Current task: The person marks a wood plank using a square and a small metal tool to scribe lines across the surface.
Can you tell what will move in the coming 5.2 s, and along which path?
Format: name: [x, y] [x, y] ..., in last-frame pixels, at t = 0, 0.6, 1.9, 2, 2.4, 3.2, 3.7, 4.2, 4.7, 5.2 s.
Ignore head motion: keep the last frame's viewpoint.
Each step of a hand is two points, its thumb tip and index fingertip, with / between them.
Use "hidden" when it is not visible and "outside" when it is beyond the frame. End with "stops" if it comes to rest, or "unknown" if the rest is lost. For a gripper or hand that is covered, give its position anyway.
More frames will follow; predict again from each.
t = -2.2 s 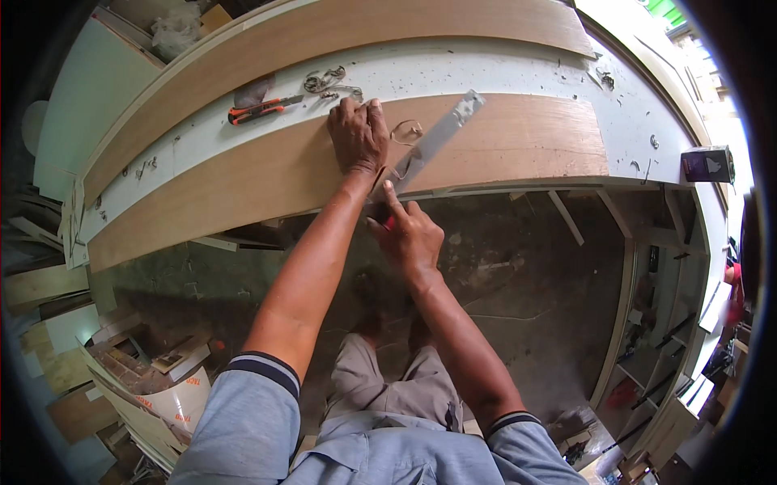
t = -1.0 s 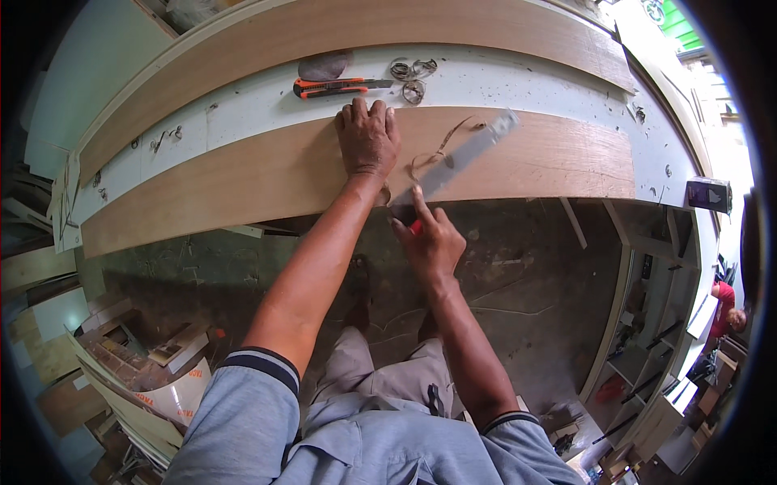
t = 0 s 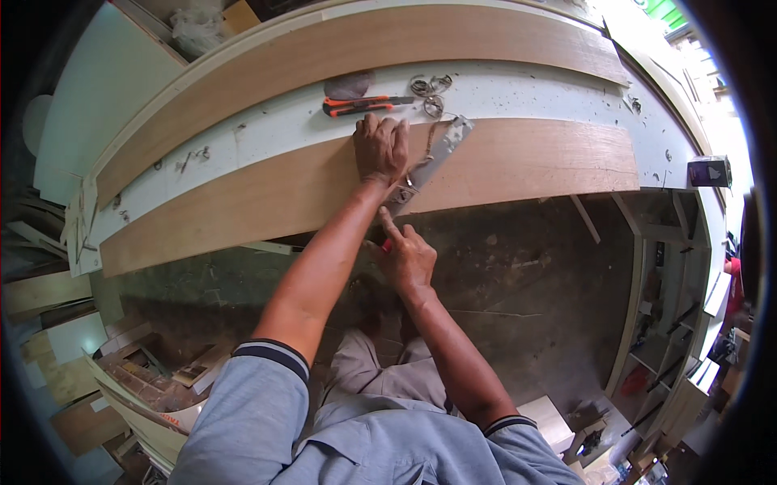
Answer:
metal try square with red handle: [419, 176] [395, 192] [330, 200] [331, 203] [313, 211] [279, 214] [272, 217] [248, 218] [238, 227] [229, 212]
left hand: [399, 122]/[389, 127] [309, 140]/[294, 149] [287, 153]/[269, 152] [259, 159]/[241, 161] [248, 161]/[233, 170] [248, 160]/[235, 167] [217, 172]/[207, 178] [211, 171]/[204, 178] stops
right hand: [374, 245]/[384, 210] [356, 249]/[366, 213] [301, 256]/[307, 222] [300, 261]/[306, 226] [282, 268]/[282, 234] [252, 271]/[254, 240] [248, 271]/[250, 241] [229, 268]/[229, 240] [214, 272]/[212, 245] [208, 262]/[206, 235]

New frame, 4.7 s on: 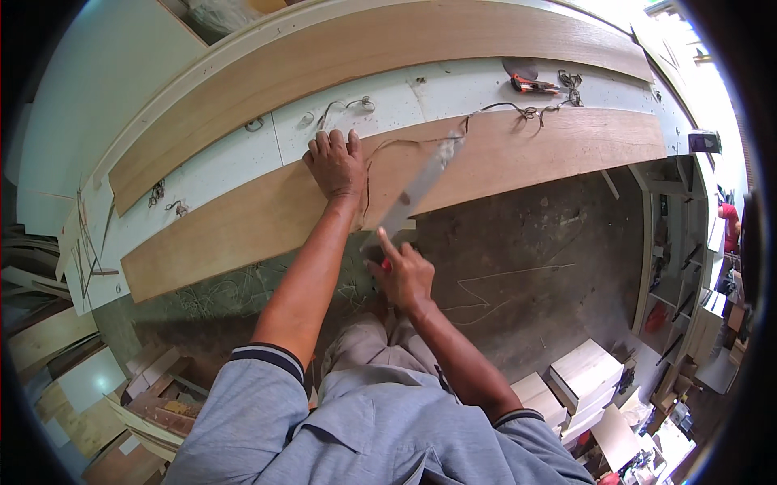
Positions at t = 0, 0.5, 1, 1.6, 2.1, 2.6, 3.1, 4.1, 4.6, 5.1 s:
metal try square with red handle: [412, 195] [390, 179] [396, 195] [355, 200] [338, 217] [318, 218] [305, 207] [264, 221] [250, 225] [247, 236]
left hand: [355, 130]/[340, 140] [345, 136]/[328, 142] [289, 161]/[279, 168] [292, 161]/[280, 168] [290, 161]/[280, 166] [286, 157]/[278, 164] [245, 178]/[240, 179] [223, 190]/[217, 196] [222, 189]/[219, 193] [178, 215]/[174, 217]
right hand: [369, 256]/[375, 220] [353, 245]/[363, 208] [358, 252]/[370, 220] [327, 261]/[333, 229] [304, 274]/[307, 241] [283, 278]/[285, 246] [276, 272]/[279, 242] [247, 286]/[244, 258] [232, 288]/[228, 261] [229, 288]/[228, 263]

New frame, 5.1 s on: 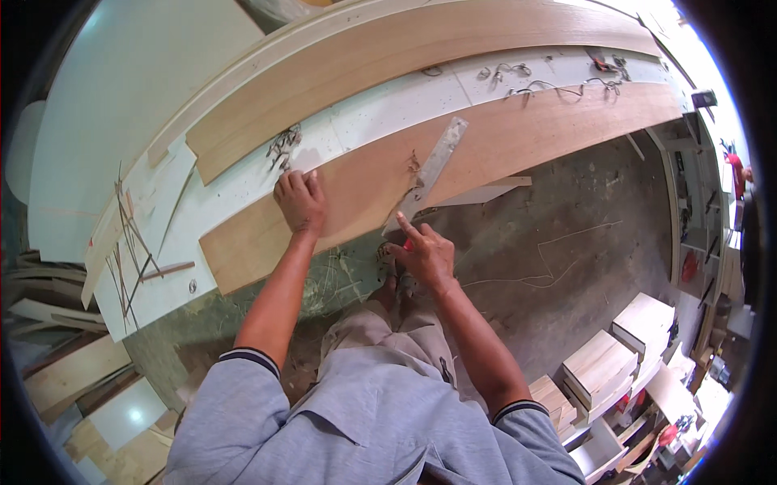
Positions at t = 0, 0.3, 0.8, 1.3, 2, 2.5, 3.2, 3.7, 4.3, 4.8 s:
metal try square with red handle: [424, 182] [407, 184] [383, 192] [370, 219] [348, 209] [332, 222] [306, 245] [289, 240] [282, 243] [267, 248]
left hand: [316, 169]/[305, 173] [319, 168]/[309, 176] [319, 167]/[311, 175] [318, 165]/[310, 173] [273, 188]/[262, 189] [240, 207]/[234, 214] [241, 205]/[237, 213] [240, 205]/[235, 213] [227, 214]/[219, 219] [228, 213]/[219, 219]
right hand: [394, 248]/[399, 215] [384, 253]/[387, 219] [359, 261]/[363, 228] [339, 277]/[341, 244] [320, 268]/[323, 239] [309, 280]/[310, 252] [284, 294]/[284, 267] [270, 298]/[267, 271] [266, 303]/[263, 276] [258, 309]/[252, 283]

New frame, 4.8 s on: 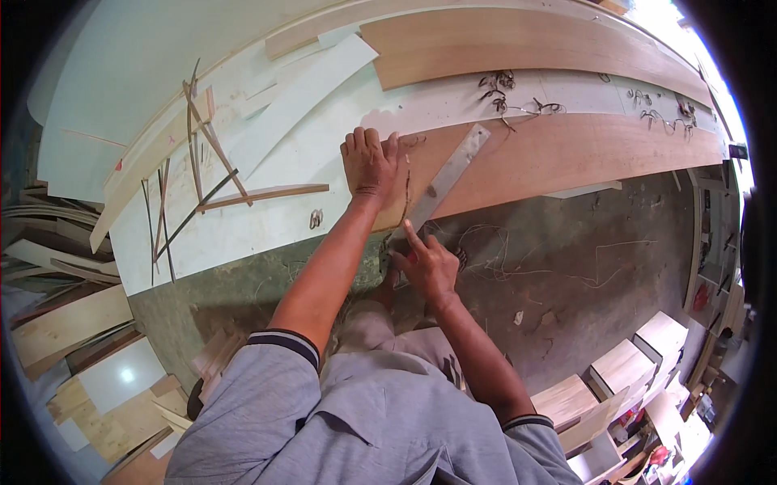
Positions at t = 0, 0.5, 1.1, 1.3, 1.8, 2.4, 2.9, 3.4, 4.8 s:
metal try square with red handle: [438, 187] [433, 202] [422, 196] [422, 193] [561, 313] [586, 323] [615, 309] [611, 334] [727, 157]
left hand: [397, 133]/[376, 138] [398, 133]/[377, 137] [396, 132]/[376, 136] [397, 132]/[376, 135] [427, 167]/[404, 139] [573, 225]/[579, 202] [608, 190]/[612, 156] [672, 187]/[677, 167] [685, 128]/[682, 116]
right hand: [401, 261]/[408, 226] [391, 261]/[397, 226] [379, 258]/[384, 222] [379, 260]/[384, 224] [509, 322]/[534, 311] [566, 322]/[574, 318] [610, 300]/[608, 303] [616, 313]/[607, 321] [732, 174]/[728, 170]

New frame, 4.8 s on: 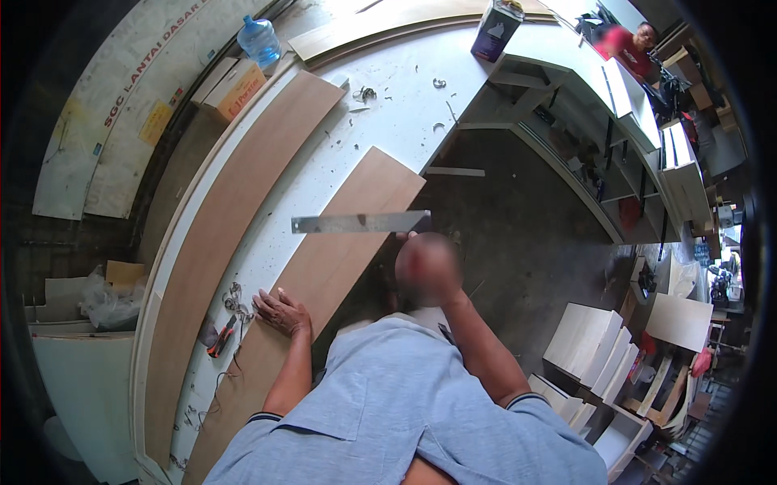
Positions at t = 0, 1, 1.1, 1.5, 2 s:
metal try square with red handle: [370, 223] [360, 221] [361, 237] [426, 166] [422, 123]
right hand: [413, 238]/[401, 239] [406, 232]/[394, 245] [405, 236]/[394, 250] [459, 180]/[444, 189] [466, 138]/[448, 144]

